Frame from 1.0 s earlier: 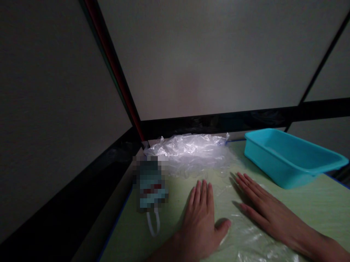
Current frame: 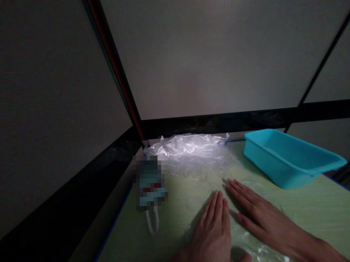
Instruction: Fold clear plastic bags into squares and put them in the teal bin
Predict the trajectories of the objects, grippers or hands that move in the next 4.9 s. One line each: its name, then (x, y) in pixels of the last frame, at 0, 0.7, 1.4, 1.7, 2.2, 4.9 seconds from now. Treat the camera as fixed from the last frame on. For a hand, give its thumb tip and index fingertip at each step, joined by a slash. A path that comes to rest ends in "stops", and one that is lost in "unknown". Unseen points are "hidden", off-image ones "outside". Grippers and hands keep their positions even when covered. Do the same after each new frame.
left hand: (251, 260)/(227, 201) (233, 229)/(219, 191) unknown

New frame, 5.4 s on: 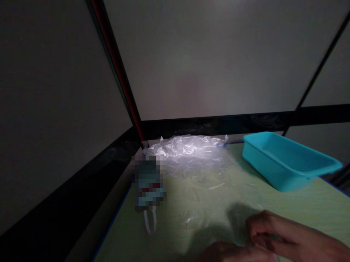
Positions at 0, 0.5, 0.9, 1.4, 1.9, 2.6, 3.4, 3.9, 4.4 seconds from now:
clear plastic bag: (232, 231) (238, 233) (240, 236) (241, 235) (240, 233) (245, 236) (249, 237) (251, 238) (253, 238)

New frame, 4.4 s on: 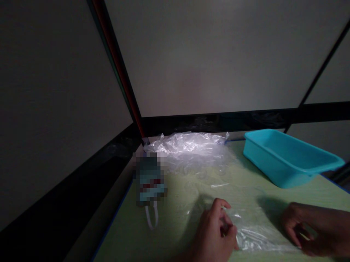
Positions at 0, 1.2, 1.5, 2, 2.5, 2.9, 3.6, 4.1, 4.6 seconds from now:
clear plastic bag: (253, 233) (248, 214) (246, 206) (244, 202) (245, 204) (245, 205) (245, 204) (245, 204) (247, 220)
left hand: (230, 231)/(232, 212) (222, 212)/(224, 211) (220, 207)/(221, 207) (217, 201)/(220, 206) (219, 203)/(221, 209) (220, 204)/(222, 212) (220, 203)/(220, 213) (220, 203)/(220, 213) (229, 216)/(229, 221)

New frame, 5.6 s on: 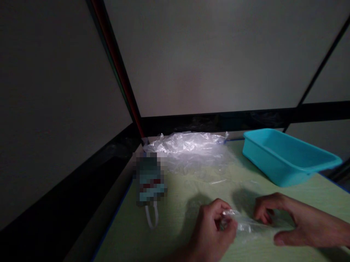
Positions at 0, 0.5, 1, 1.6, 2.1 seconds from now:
right hand: (278, 242)/(261, 224) (260, 229)/(257, 228) (266, 233)/(258, 229) (268, 241)/(262, 235) (255, 232)/(252, 231)

